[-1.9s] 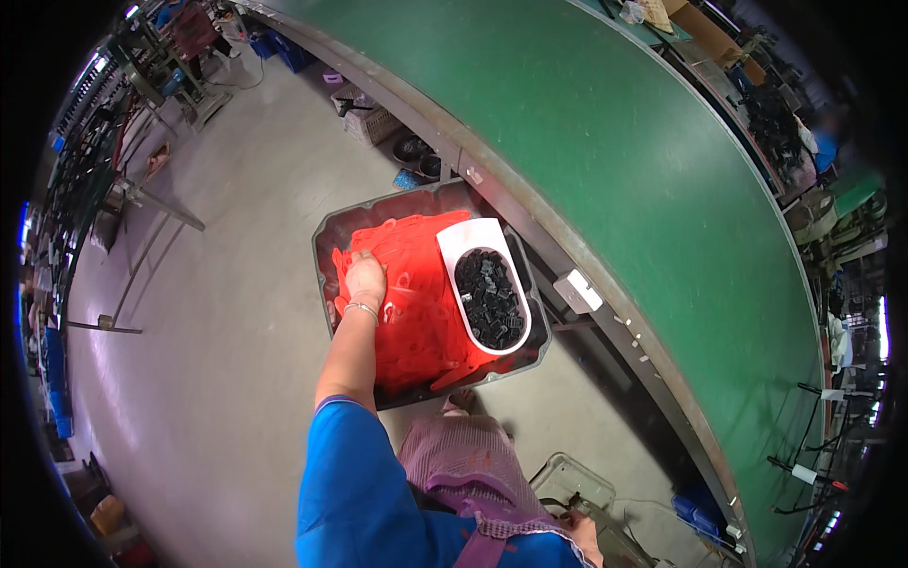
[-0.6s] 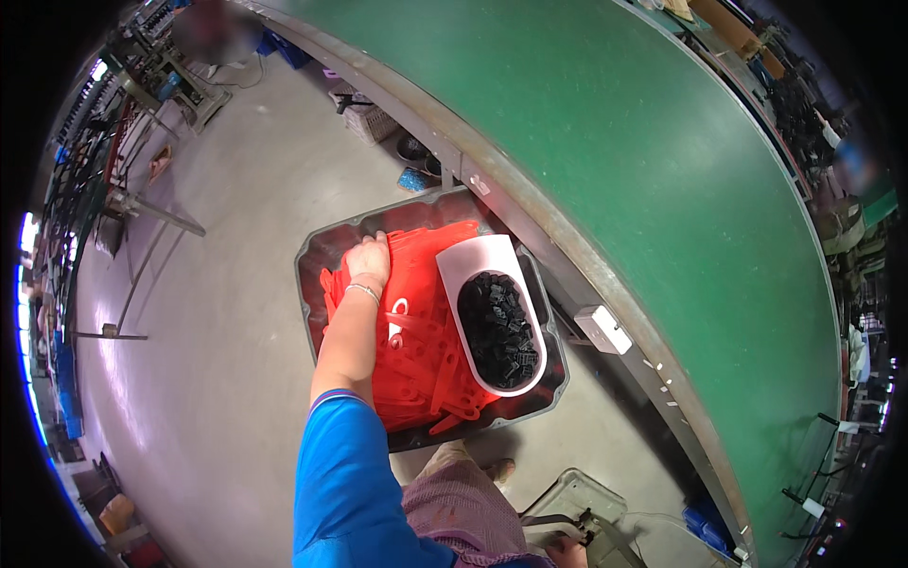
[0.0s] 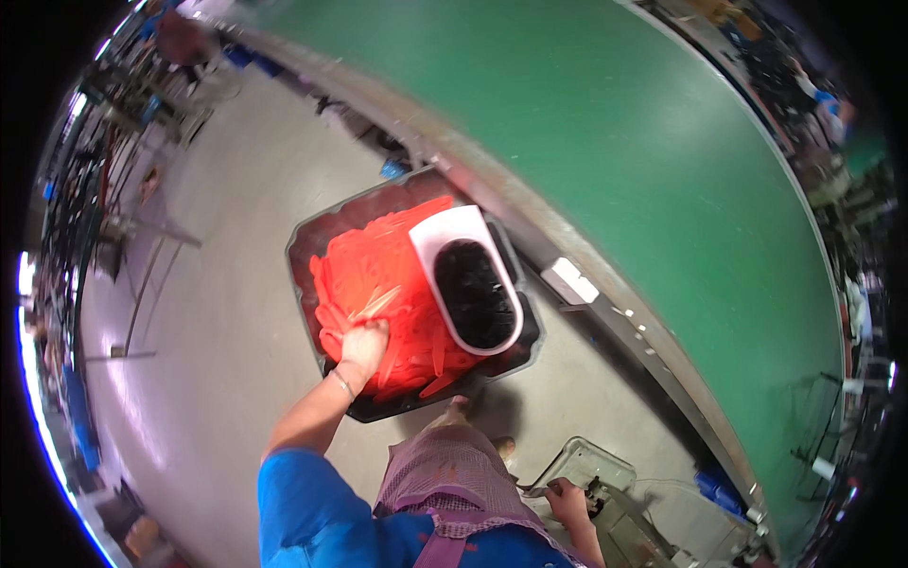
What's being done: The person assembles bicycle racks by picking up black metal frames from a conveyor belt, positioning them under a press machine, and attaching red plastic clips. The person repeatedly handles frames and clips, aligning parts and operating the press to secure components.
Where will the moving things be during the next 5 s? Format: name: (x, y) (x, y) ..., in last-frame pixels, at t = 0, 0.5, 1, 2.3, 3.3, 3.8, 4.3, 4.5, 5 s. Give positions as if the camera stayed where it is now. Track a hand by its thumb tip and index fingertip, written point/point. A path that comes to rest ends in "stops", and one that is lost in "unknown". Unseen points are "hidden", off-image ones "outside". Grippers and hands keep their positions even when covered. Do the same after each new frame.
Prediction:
left hand: (377, 331)/(375, 331) (373, 343)/(361, 344) (514, 402)/(513, 396) (477, 447)/(480, 441) outside outside stops
right hand: (543, 492)/(549, 487) (546, 497)/(550, 493) (543, 530)/(543, 527) outside outside outside outside outside outside

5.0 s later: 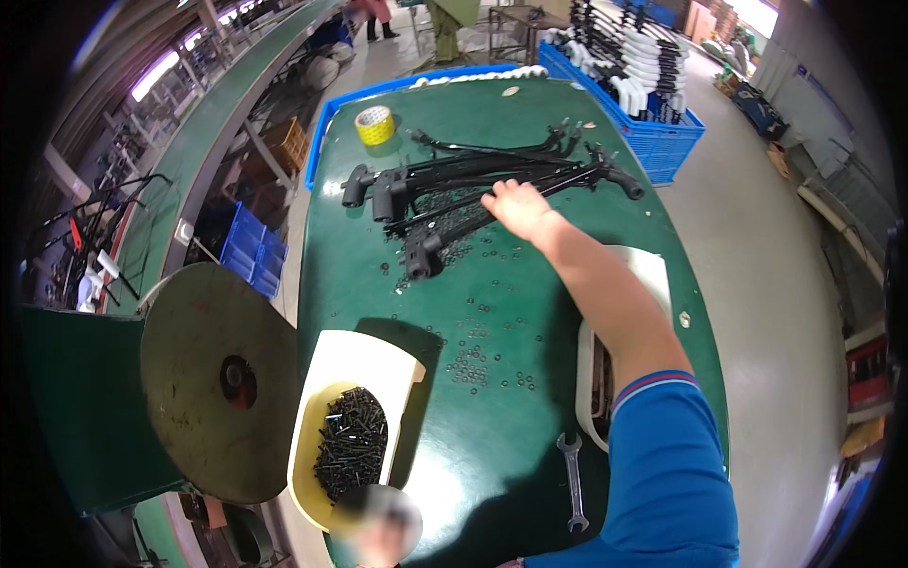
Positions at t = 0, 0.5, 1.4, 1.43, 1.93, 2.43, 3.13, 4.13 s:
black bent tube with plastic joint: (504, 213) (518, 206) (518, 206) (518, 206) (518, 206) (518, 206) (518, 206) (592, 214)
left hand: (410, 524)/(396, 518) (397, 505)/(385, 502) (580, 524)/(571, 527) (580, 523)/(571, 526) (580, 540)/(573, 540) (553, 563)/outside (633, 500)/(625, 510) (636, 501)/(626, 512)
right hand: (500, 209)/(493, 202) (669, 265)/(664, 248) (687, 455)/(693, 437) (688, 457)/(693, 439) (699, 449)/(697, 440) (696, 370)/(691, 367) (575, 187)/(568, 176) (637, 201)/(639, 213)

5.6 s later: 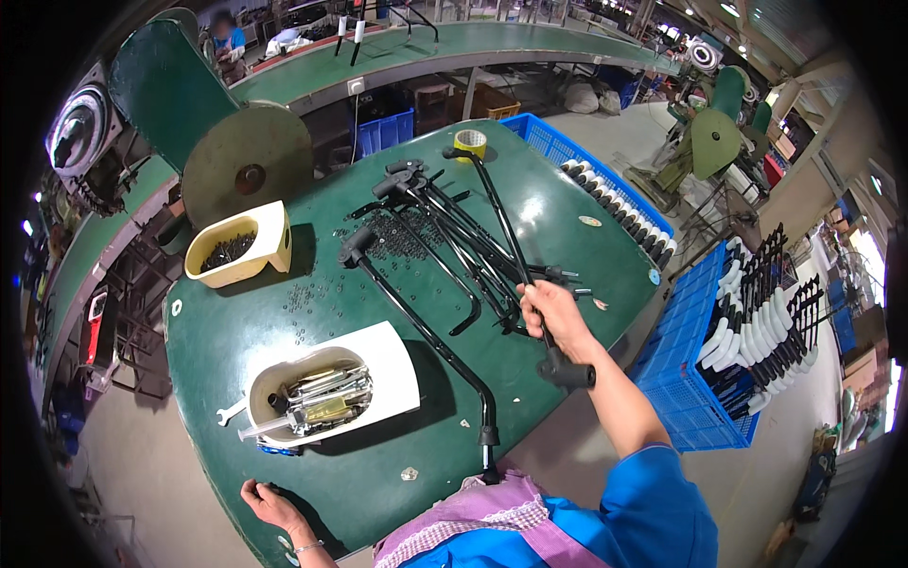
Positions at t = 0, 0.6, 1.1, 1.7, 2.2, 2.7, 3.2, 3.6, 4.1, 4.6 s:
black bent tube with plastic joint: (509, 237) (408, 349) (434, 357) (474, 410) (400, 342) (470, 390) (382, 300) (415, 319) (413, 321) (394, 343)
left hand: (256, 485)/(254, 479) (331, 417)/(327, 411) (340, 423)/(335, 423) (397, 468)/(390, 452) (365, 417)/(369, 399) (411, 440)/(392, 429) (400, 333)/(404, 347) (439, 337)/(438, 347) (435, 334)/(448, 333) (427, 347)/(433, 365)
right hand: (527, 289)/(519, 294) (511, 367)/(518, 359) (538, 354)/(560, 346) (528, 385)/(554, 365) (513, 355)/(523, 336) (531, 380)/(539, 357) (503, 363)/(503, 346) (477, 413)/(480, 380) (515, 391)/(494, 394) (523, 286)/(529, 273)

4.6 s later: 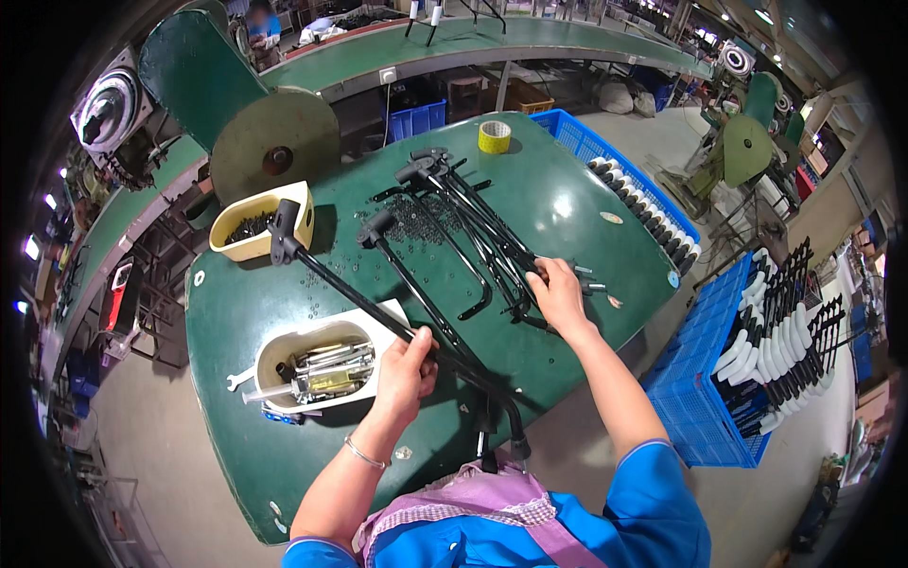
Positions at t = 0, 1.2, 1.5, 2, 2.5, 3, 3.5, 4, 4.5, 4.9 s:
black bent tube with plastic joint: (393, 324) (397, 323) (400, 315) (373, 320) (369, 331) (380, 339) (381, 339) (369, 359) (380, 350) (387, 346)
black bent tube with plastic joint: (497, 227) (506, 229) (449, 296) (379, 311) (374, 323) (384, 328) (385, 333) (376, 350) (384, 342) (391, 339)
black bent tube with plastic joint: hidden hidden (492, 230) (492, 230) (500, 225) (480, 251) (403, 322) (389, 338) (395, 332) (402, 329)
black bent tube with plastic joint: hidden hidden hidden hidden hidden (456, 253) (456, 253) (456, 253) (482, 248) (455, 253)
left hand: (424, 329)/(430, 347) (444, 339)/(449, 353) (449, 331)/(453, 321) (429, 337)/(429, 346) (423, 348)/(422, 355) (440, 350)/(438, 358) (441, 346)/(432, 330) (430, 364)/(427, 359) (440, 362)/(437, 356) (447, 364)/(442, 357)
right hand: (531, 276)/(538, 264) (570, 291)/(558, 296) (520, 352)/(506, 353) (513, 258)/(518, 253) (523, 248)/(527, 244) (535, 297)/(527, 295) (477, 375)/(473, 360) (507, 322)/(513, 310) (544, 291)/(540, 288) (551, 312)/(536, 311)

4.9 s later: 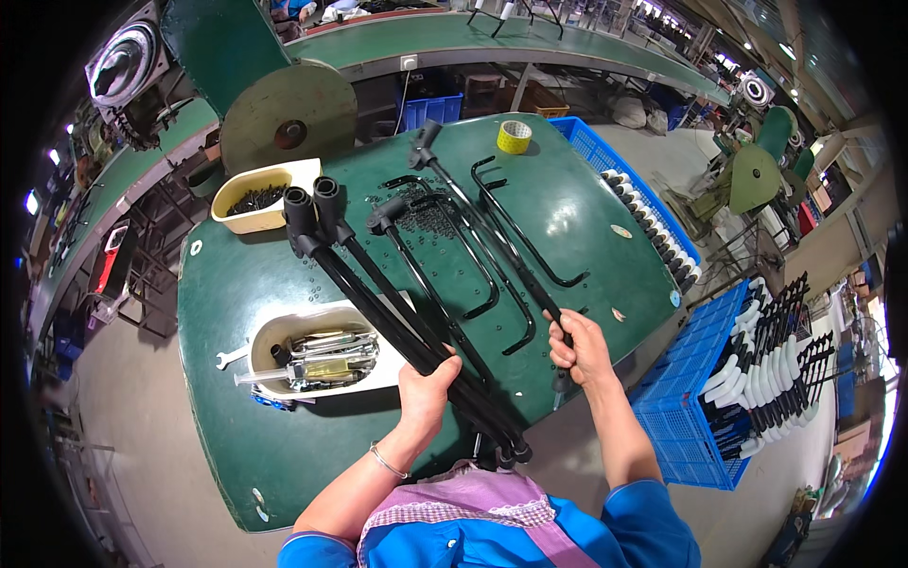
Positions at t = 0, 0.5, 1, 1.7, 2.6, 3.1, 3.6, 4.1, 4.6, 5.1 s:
black bent tube with plastic joint: (441, 308) (441, 308) (441, 308) (441, 308) (441, 308) (480, 294) (514, 254) (539, 245) stops
black bent tube with plastic joint: (396, 337) (393, 339) (375, 351) (374, 348) (376, 346) (391, 341) (407, 329) (400, 343) (418, 321) (422, 339)
black bent tube with plastic joint: (403, 329) (400, 332) (385, 343) (383, 341) (383, 339) (399, 335) (415, 323) (408, 338) (425, 316) (433, 334)
black bent tube with plastic joint: (416, 321) (412, 322) (402, 327) (399, 329) (398, 326) (417, 326) (437, 314) (428, 329) (446, 307) (454, 324)
black bent tube with plastic joint: (508, 250) (438, 322) (424, 312) (420, 308) (412, 305) (443, 308) (471, 294) (460, 311) (478, 281) (489, 307)
thin black bent rod: (518, 259) (518, 259) (517, 252) (540, 228) stops
thin black bent rod: (495, 263) (495, 263) (495, 263) (489, 258) (549, 253) stops
left hand: (457, 361)/(452, 353) (454, 350)/(446, 332) (445, 356)/(435, 339) (440, 357)/(430, 341) (442, 359)/(435, 345) (454, 357)/(447, 342) (472, 354)/(465, 341) (462, 360)/(453, 343) (476, 340)/(471, 327) (480, 359)/(472, 344)
right hand: (563, 318)/(548, 316) (510, 381)/(495, 388) (528, 286)/(537, 271) (479, 271)/(504, 254) (484, 261)/(493, 247) (479, 313)/(479, 289) (510, 276)/(515, 254) (487, 342)/(498, 303) (485, 345)/(470, 325) (559, 314)/(563, 281)

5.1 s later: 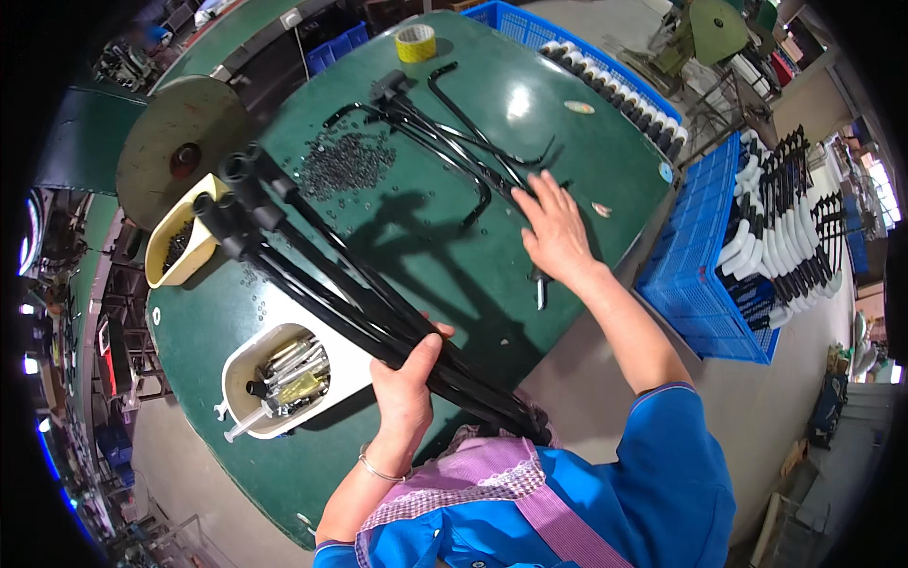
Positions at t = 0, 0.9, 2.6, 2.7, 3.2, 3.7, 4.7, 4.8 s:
black bent tube with plastic joint: (362, 337) (337, 346) (405, 246) (399, 241) hidden hidden hidden hidden
black bent tube with plastic joint: (372, 325) (347, 333) (410, 236) (405, 230) hidden hidden hidden hidden
black bent tube with plastic joint: (386, 311) (360, 321) (417, 230) (412, 224) hidden hidden hidden hidden
black bent tube with plastic joint: (397, 300) (369, 307) (425, 230) (421, 223) hidden hidden hidden hidden
left hand: (434, 337)/(423, 316) (422, 351)/(409, 327) (436, 252)/(444, 253) (429, 255)/(433, 253) (431, 360)/(427, 354) (418, 393)/(418, 388) (406, 405)/(406, 401) (406, 406)/(406, 402)
right hand: (528, 230)/(521, 191) (371, 243)/(382, 204) (483, 338)/(462, 287) (479, 332)/(458, 284) (392, 235)/(397, 215) (405, 218)/(404, 190) (385, 228)/(381, 199) (391, 224)/(390, 196)

